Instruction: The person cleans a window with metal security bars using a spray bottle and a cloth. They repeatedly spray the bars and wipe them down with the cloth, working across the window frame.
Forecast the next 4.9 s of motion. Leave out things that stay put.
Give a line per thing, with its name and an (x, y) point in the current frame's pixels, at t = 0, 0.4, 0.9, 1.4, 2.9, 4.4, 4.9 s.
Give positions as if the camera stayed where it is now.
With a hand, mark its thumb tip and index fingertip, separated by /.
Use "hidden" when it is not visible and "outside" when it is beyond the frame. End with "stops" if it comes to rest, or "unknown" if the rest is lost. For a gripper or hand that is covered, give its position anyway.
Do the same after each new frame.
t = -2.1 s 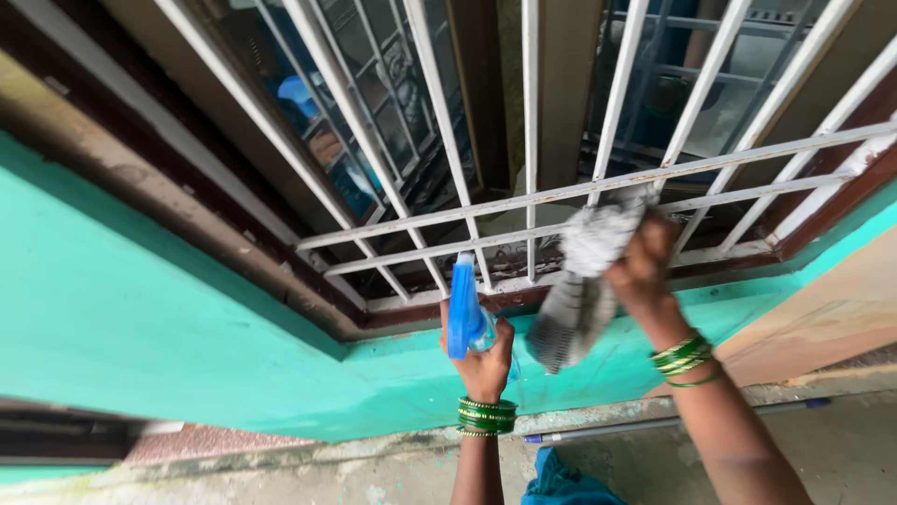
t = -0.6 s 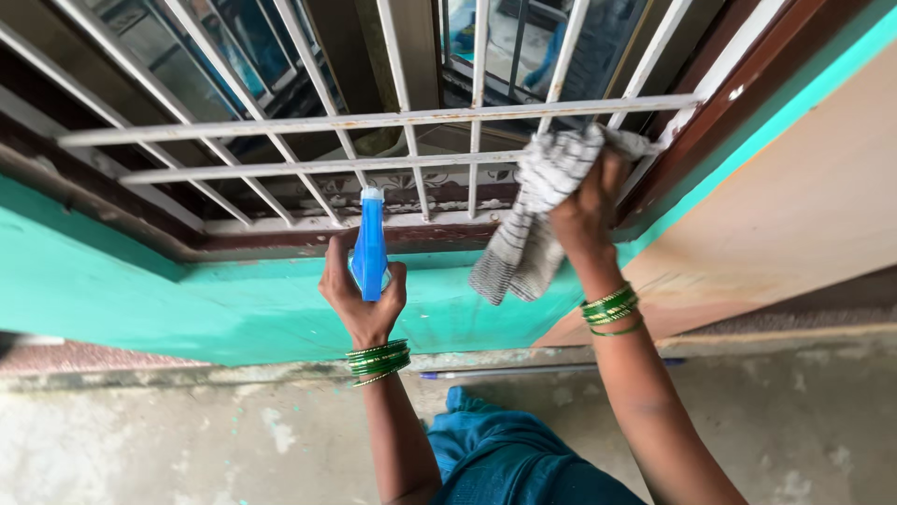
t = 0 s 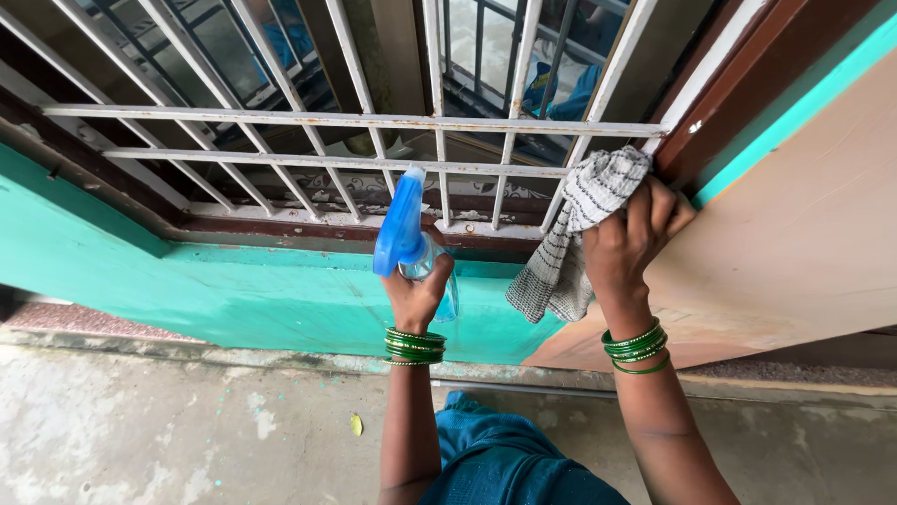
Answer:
blue spray bottle: (409, 241) (433, 233) (432, 235) (417, 232) (369, 239) (264, 238) (261, 242)
white checked cloth: (583, 217) (576, 200) (493, 205) (559, 215) (414, 167) (309, 165) (430, 177)
left hand: (444, 257)/(433, 234) (470, 246)/(454, 220) (475, 236)/(442, 205) (466, 239)/(444, 231) (398, 239)/(365, 230) (292, 235)/(264, 227) (296, 231)/(258, 225)
right hand: (587, 193)/(593, 177) (562, 183)/(579, 161) (484, 200)/(486, 184) (551, 199)/(555, 184) (404, 142)/(407, 119) (310, 150)/(290, 127) (439, 146)/(442, 129)

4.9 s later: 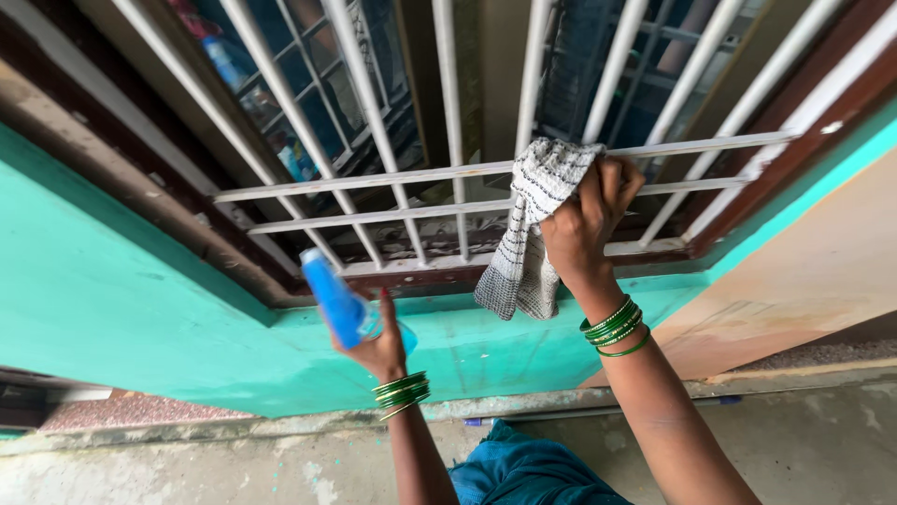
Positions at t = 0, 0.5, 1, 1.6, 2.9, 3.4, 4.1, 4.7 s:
blue spray bottle: (348, 306) (415, 312) (478, 292) (474, 285) (462, 290) (452, 302) (458, 310) (462, 306)
white checked cloth: (533, 217) (643, 204) (734, 216) (662, 206) (637, 254) (651, 260) (628, 257) (632, 269)
left hand: (381, 290)/(342, 290) (454, 292)/(419, 284) (513, 275)/(482, 272) (517, 268)/(482, 274) (503, 277)/(468, 276) (492, 281)/(461, 280) (499, 289)/(463, 289) (500, 284)/(474, 282)
right hand: (538, 186)/(542, 170) (654, 163)/(662, 148) (726, 199)/(731, 183) (616, 219)/(627, 190) (628, 239)/(637, 214) (633, 258)/(646, 238) (642, 222)/(647, 202) (640, 260)/(645, 241)

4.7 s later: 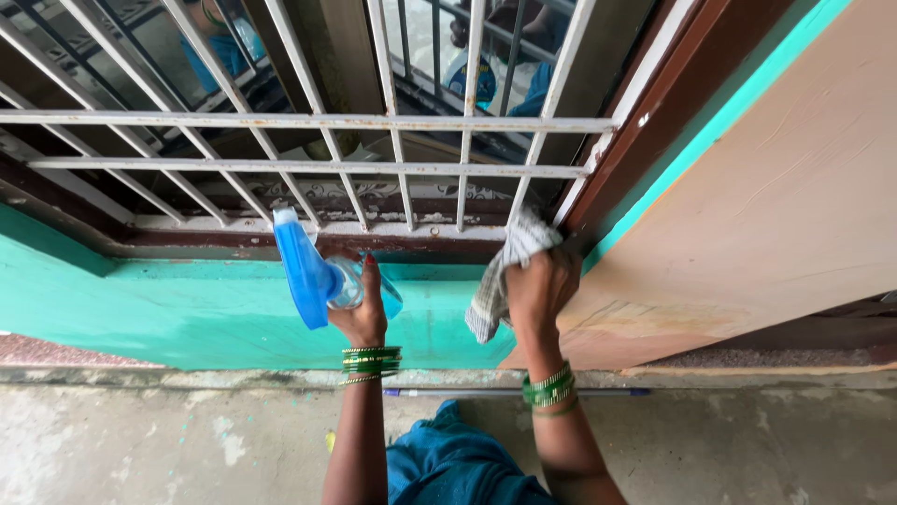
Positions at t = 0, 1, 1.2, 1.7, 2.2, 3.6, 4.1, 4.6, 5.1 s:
blue spray bottle: (325, 276) (349, 259) (368, 268) (359, 281) (363, 278) (332, 275) (337, 270) (330, 255) (319, 261)
white checked cloth: (510, 264) (495, 257) (476, 238) (470, 246) (462, 259) (435, 237) (432, 252) stops
left hand: (369, 260)/(345, 255) (397, 251)/(346, 241) (405, 255)/(349, 245) (402, 261)/(380, 249) (401, 268)/(367, 250) (349, 284)/(333, 250) (355, 281)/(335, 251) (357, 269)/(331, 248) (357, 269)/(333, 254)
right hand: (520, 256)/(526, 238) (485, 265)/(499, 228) (488, 219)/(492, 194) (486, 226)/(489, 206) (461, 242)/(465, 227) (446, 217)/(451, 203) (441, 232)/(443, 221) (441, 228)/(441, 212) (447, 214)/(451, 204)

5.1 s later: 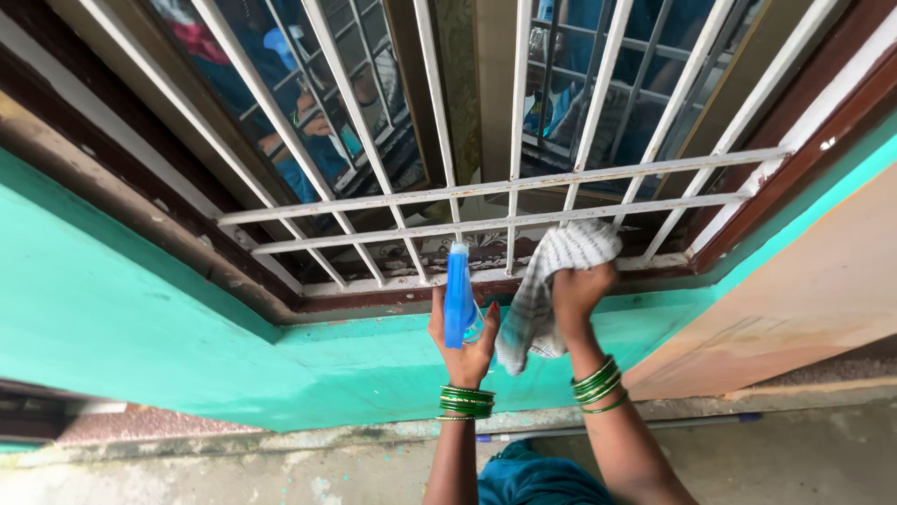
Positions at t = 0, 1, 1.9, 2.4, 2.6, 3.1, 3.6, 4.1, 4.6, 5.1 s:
blue spray bottle: (460, 302) (473, 296) (457, 293) (424, 289) (407, 283) (373, 279) (377, 281) (385, 277) (382, 293) (382, 294)
white checked cloth: (549, 278) (512, 264) (515, 269) (498, 293) (464, 278) (456, 291) (452, 293) (458, 287) (455, 287) (449, 284)
left hand: (498, 303)/(469, 294) (505, 293)/(471, 285) (493, 296)/(467, 288) (457, 291)/(431, 283) (438, 288)/(410, 279) (414, 290)/(402, 283) (416, 296)/(398, 276) (420, 298)/(407, 280) (414, 312)/(399, 292) (413, 318)/(397, 298)
right hand: (561, 241)/(566, 230) (515, 235)/(513, 222) (516, 241)/(516, 231) (490, 267)/(491, 257) (462, 251)/(461, 239) (462, 264)/(457, 249) (461, 267)/(453, 252) (463, 261)/(456, 243) (460, 257)/(457, 245) (453, 256)/(452, 242)

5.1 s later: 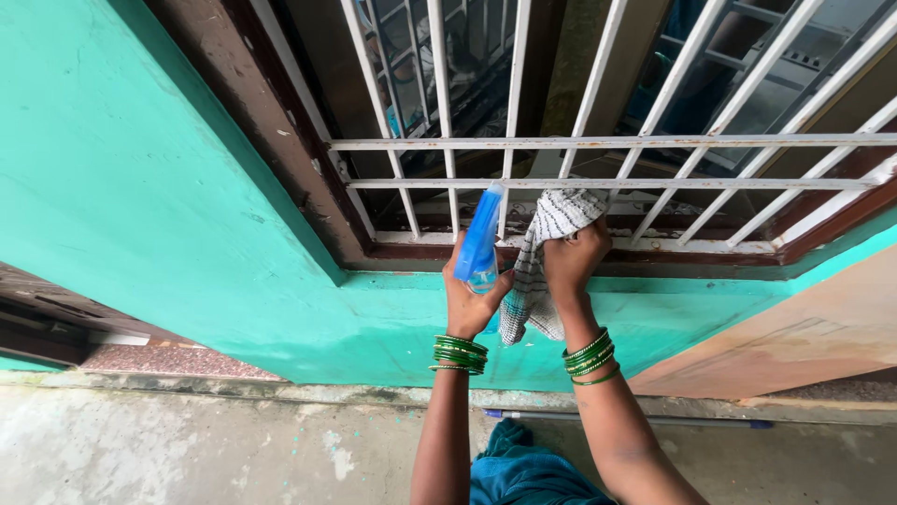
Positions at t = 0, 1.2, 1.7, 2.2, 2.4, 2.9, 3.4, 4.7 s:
blue spray bottle: (479, 245) (485, 250) (489, 254) (487, 260) (480, 260) (472, 251) (479, 252) (372, 259)
white checked cloth: (544, 245) (531, 228) (526, 229) (519, 241) (512, 236) (510, 231) (518, 232) (459, 241)
left hand: (512, 274)/(494, 252) (516, 278)/(494, 260) (519, 280)/(497, 263) (519, 282)/(500, 267) (515, 285)/(500, 267) (514, 273)/(498, 250) (523, 273)/(506, 251) (403, 274)/(384, 258)
right hand: (551, 216)/(555, 201) (521, 225)/(524, 209) (507, 243)/(513, 223) (503, 247)/(505, 240) (499, 239)/(504, 232) (503, 227)/(502, 216) (501, 238)/(505, 218) (460, 215)/(462, 195)

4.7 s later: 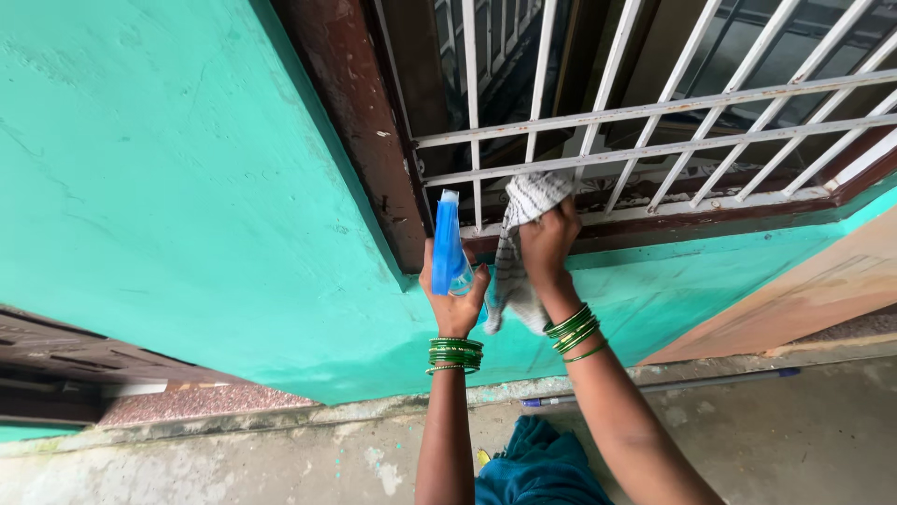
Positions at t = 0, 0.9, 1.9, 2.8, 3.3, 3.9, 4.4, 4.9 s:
white checked cloth: (524, 227) (519, 249) (486, 218) (490, 238) (485, 200) (449, 198) (482, 220) (600, 226)
right hand: (522, 202)/(524, 182) (523, 226)/(517, 207) (476, 206)/(480, 191) (478, 243)/(478, 225) (469, 185)/(471, 166) (447, 218)/(447, 200) (467, 208)/(470, 198) (611, 178)/(608, 167)

